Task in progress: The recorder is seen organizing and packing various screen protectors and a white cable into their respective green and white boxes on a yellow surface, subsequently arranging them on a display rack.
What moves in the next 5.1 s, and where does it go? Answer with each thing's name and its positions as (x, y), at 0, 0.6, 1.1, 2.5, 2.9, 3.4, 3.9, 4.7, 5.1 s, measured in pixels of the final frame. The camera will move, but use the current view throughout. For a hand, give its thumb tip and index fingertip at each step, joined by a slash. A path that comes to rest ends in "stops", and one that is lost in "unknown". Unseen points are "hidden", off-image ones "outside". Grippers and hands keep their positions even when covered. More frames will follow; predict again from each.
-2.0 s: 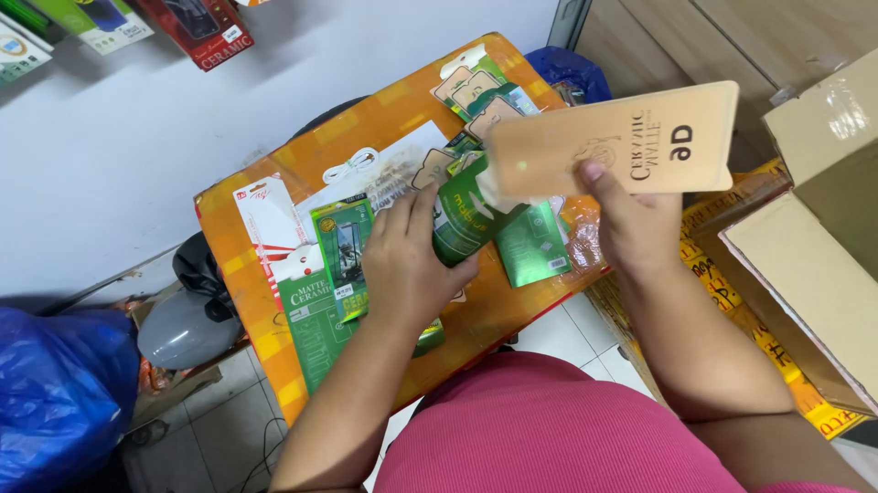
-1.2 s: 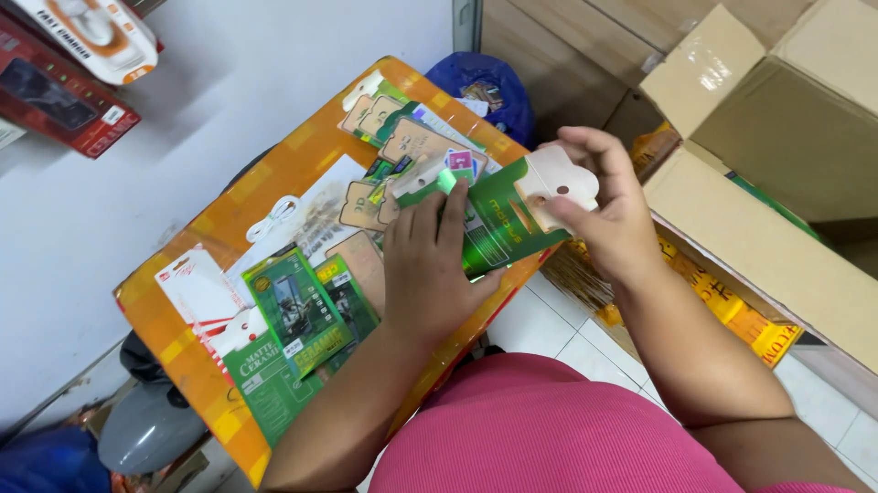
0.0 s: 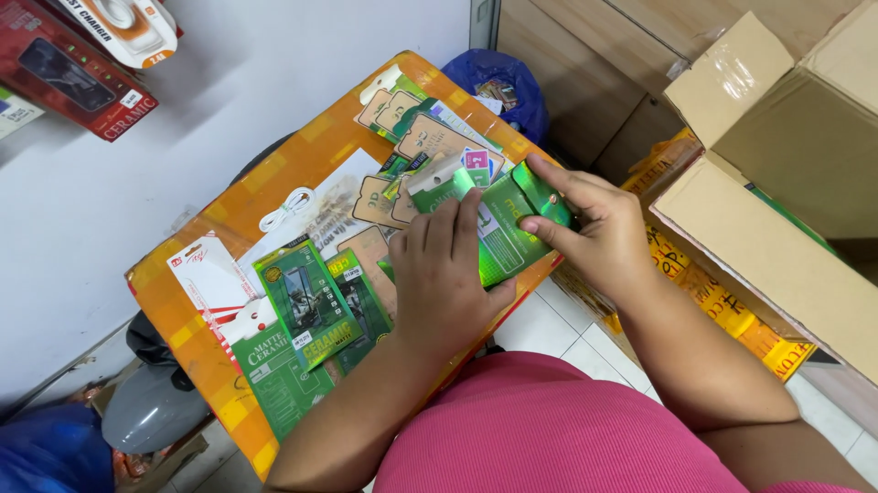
green screen protector box: (501, 230) (338, 291) (292, 291) (284, 302) stops
green Matte Ceramic box: (442, 186) (442, 186) (442, 186) (371, 296) (374, 297) (432, 311) (437, 315) (405, 313) (401, 322)
tan 9D screen protector with wipes: hidden hidden hidden (443, 192) (493, 149) (491, 112) (478, 153) (402, 246) hidden
left hand: (511, 277)/(474, 193) (344, 277)/(343, 246) (320, 298)/(263, 269) (372, 310)/(399, 254) (403, 308)/(416, 271) (464, 354)/(471, 307) (465, 377)/(478, 306) (430, 369)/(453, 294) (424, 362)/(441, 284)
right hand: (528, 221)/(533, 159) (375, 311)/(340, 222) (348, 297)/(336, 242) (451, 231)/(463, 141) (494, 159)/(489, 136) (477, 147)/(474, 140) (479, 178)/(468, 163) (431, 210)/(404, 193) (418, 242)/(396, 240)

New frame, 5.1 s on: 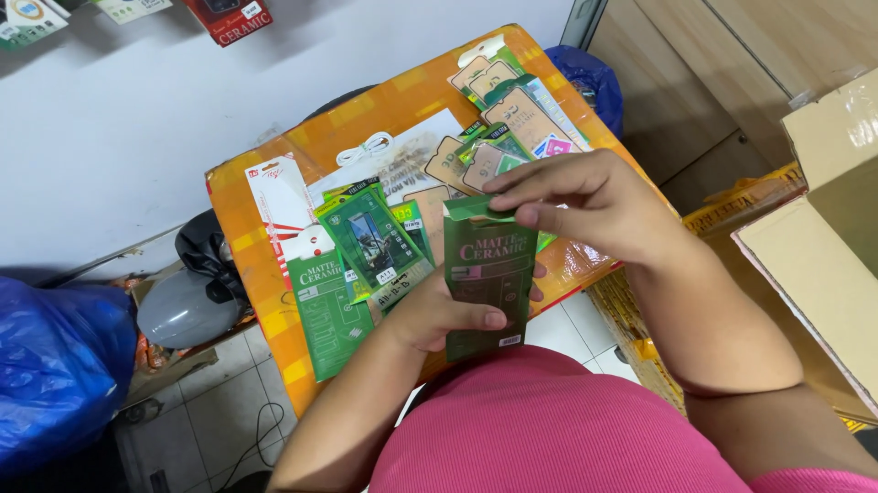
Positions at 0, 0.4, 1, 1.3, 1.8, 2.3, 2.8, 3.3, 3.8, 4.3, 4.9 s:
green Matte Ceramic box: (487, 278) (484, 283) (467, 316) (456, 328) (424, 289) (407, 254) (382, 250) stops
holographic green box: (505, 142) (505, 142) (505, 142) (505, 142) (505, 142) (505, 142) (505, 142) (524, 196) (560, 193) (565, 189) (551, 179)
tan 9D screen protector in clear sleeve: (491, 167) (491, 167) (491, 167) (491, 167) (491, 167) (491, 167) (519, 151) (589, 147) (757, 83) (698, 88) hidden
left hand: (499, 321)/(524, 259) (505, 339)/(521, 264) (469, 337)/(508, 296) (407, 288)/(496, 296) (399, 243)/(439, 232) (417, 266)/(350, 226) (494, 234)/(445, 180) (567, 240)/(493, 150) (545, 250)/(525, 164) (540, 247)/(522, 161) (523, 244)/(500, 158)
right hand: (526, 208)/(505, 201) (506, 231)/(492, 209) (481, 276)/(431, 229) (475, 295)/(421, 241) (471, 256)/(438, 177) (497, 213)/(511, 145) (501, 205)/(510, 145) (563, 183)/(540, 185) (694, 127)/(727, 99) (682, 129)/(735, 82) (592, 183)/(591, 164)

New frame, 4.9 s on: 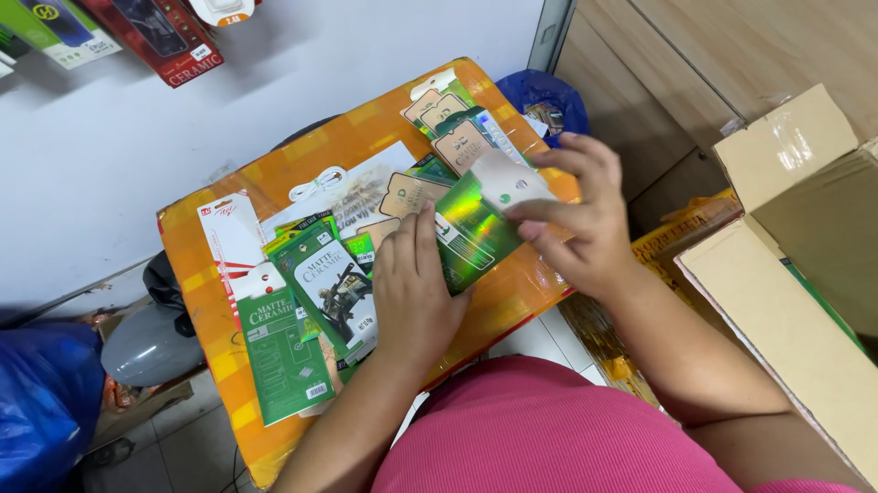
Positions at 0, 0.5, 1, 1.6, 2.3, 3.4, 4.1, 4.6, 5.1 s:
holographic green box: (473, 226) (451, 248) (431, 257) (327, 315) (266, 326) stops
shiny green and yellow box: (431, 170) (431, 170) (431, 170) (431, 170) (475, 218) (416, 253) (414, 247) (422, 243) (415, 264)
tan screen protector with blue wipes: (412, 196) (412, 196) (412, 196) (412, 196) (426, 220) (517, 156) (494, 163) (464, 202) (434, 246)
left hand: (465, 284)/(426, 204) (464, 292)/(424, 217) (458, 284)/(413, 218) (363, 302)/(275, 271) (407, 280)/(366, 242) (418, 297)/(382, 214) (414, 297)/(388, 219) (418, 299)/(390, 216) (446, 292)/(398, 214)
right hand: (518, 227)/(517, 207) (503, 239)/(503, 206) (489, 247)/(495, 211) (390, 315)/(368, 247) (460, 252)/(441, 204) (508, 181)/(513, 156) (478, 203)/(502, 138) (531, 180)/(503, 147) (453, 247)/(434, 220)

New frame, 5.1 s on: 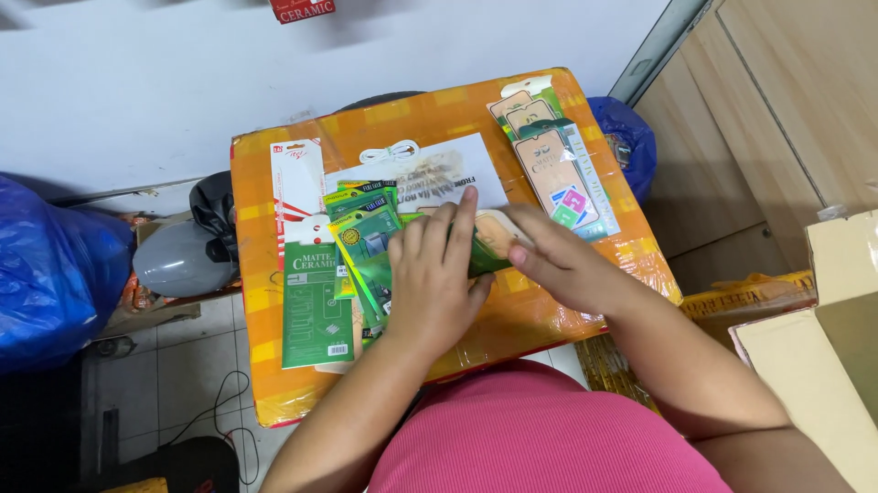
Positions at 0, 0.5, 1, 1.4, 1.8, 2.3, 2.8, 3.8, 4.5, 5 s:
shiny green and yellow box: (483, 244) (482, 241) (464, 246) (458, 257) (412, 275) (428, 266) (428, 266) (428, 266) hidden hidden
tan screen protector with blue wipes: (495, 234) (512, 241) hidden hidden hidden hidden hidden hidden hidden hidden
teal holographic box: (586, 175) (586, 175) (586, 175) (586, 175) (586, 175) (586, 175) (579, 259) (550, 248) (465, 206) (407, 223)
black-edged tan screen protector: (557, 181) (557, 181) (557, 181) (557, 181) (557, 181) (557, 181) (595, 209) (744, 172) (525, 176) hidden
left hand: (490, 284)/(472, 194) (481, 283)/(474, 194) (476, 262)/(476, 190) (485, 291)/(480, 203) (405, 256)/(351, 199) (457, 266)/(425, 200) (452, 225)/(509, 203) (513, 286)/(455, 210) (477, 265)/(410, 181) (425, 264)/(393, 186)
right hand: (512, 241)/(498, 211) (550, 215)/(522, 202) (516, 250)/(510, 187) (494, 276)/(483, 202) (421, 279)/(443, 199) (544, 220)/(592, 154) (526, 253)/(532, 202) (586, 202)/(598, 185) (510, 217)/(500, 195) (461, 233)/(472, 198)

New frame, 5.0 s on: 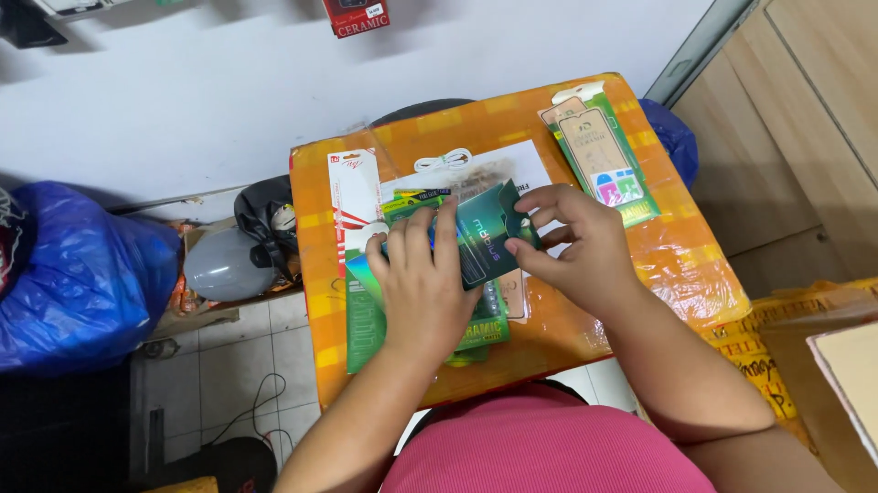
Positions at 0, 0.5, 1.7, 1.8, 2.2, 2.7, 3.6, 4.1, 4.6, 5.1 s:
teal holographic box: (473, 240) (466, 245) (492, 222) stops
green Ceramic box: (620, 157) (620, 157) (620, 157) (608, 153) (607, 246) (621, 204) (599, 210) (577, 216) (561, 224) (529, 246)
tan screen protector with colored wipes: (599, 156) (599, 156) (599, 156) (627, 143) (611, 184) (797, 136) (738, 146) (657, 186) hidden hidden
left hand: (474, 277)/(450, 201) (471, 283)/(448, 209) (584, 231)/(557, 192) (583, 227)/(560, 195) (515, 228)/(552, 206) (581, 258)/(514, 155) (562, 255)/(541, 163) (560, 256)/(559, 170) (571, 261)/(567, 187) (493, 250)/(487, 197)
right hand: (512, 246)/(524, 211) (508, 239)/(520, 225) (579, 213)/(609, 163) (587, 212)/(614, 163) (569, 237)/(583, 185) (680, 203)/(694, 153) (699, 175)/(711, 149) (597, 220)/(615, 170) (582, 227)/(596, 198) (514, 277)/(513, 192)

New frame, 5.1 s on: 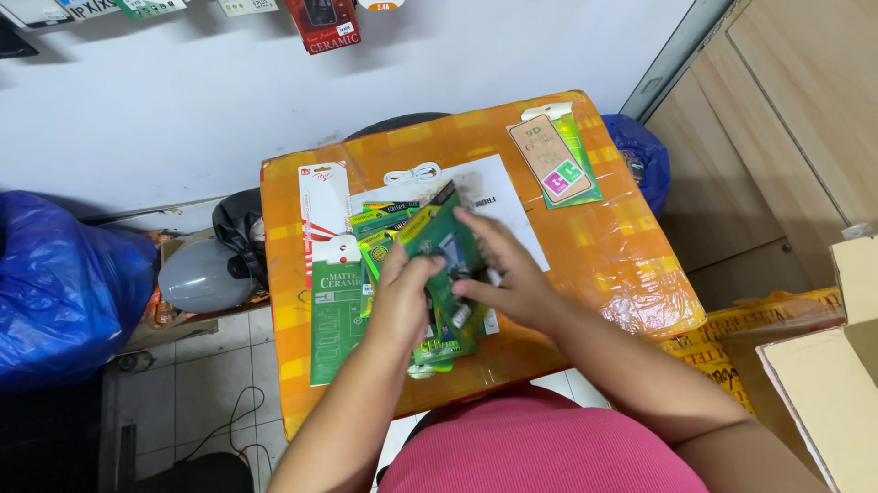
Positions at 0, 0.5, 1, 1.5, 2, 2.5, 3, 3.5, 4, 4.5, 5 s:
green Ceramic box: (450, 267) (430, 289) stops
holographic lime green box: (571, 151) (571, 151) (517, 218) (520, 244) (531, 296) (522, 289) (517, 290) (480, 265) (493, 257) (464, 242) (464, 242)
tan screen protector with pink and green wipes: (550, 159) (550, 159) (550, 190) (622, 169) (663, 138) hidden hidden hidden hidden hidden hidden
coiled white cable: (412, 174) (412, 174) (412, 174) (412, 174) (412, 174) (412, 174) (412, 174) (412, 174) (412, 174) (398, 173) (340, 137)
clear plastic tray: hidden hidden hidden hidden hidden hidden (309, 165) (309, 165) (309, 165) (327, 149) (320, 110)
left hand: (437, 268)/(436, 214) (485, 246)/(457, 191) (506, 227)/(502, 212) (468, 245)/(528, 251) (501, 320)/(548, 286) (480, 323)/(545, 288) (476, 322)/(544, 290) (480, 364)/(511, 277) (358, 246)/(331, 214) (369, 170)/(334, 137) (381, 162)/(345, 112)
right hand: (454, 295)/(455, 211) (529, 182)/(584, 134) (517, 239)/(526, 195) (600, 198)/(605, 179) (637, 149)/(659, 144) (617, 173)/(607, 141) (549, 232)/(548, 202) (495, 292)/(485, 221) (512, 244)/(517, 212) (429, 182)/(415, 164) (385, 132)/(359, 130)

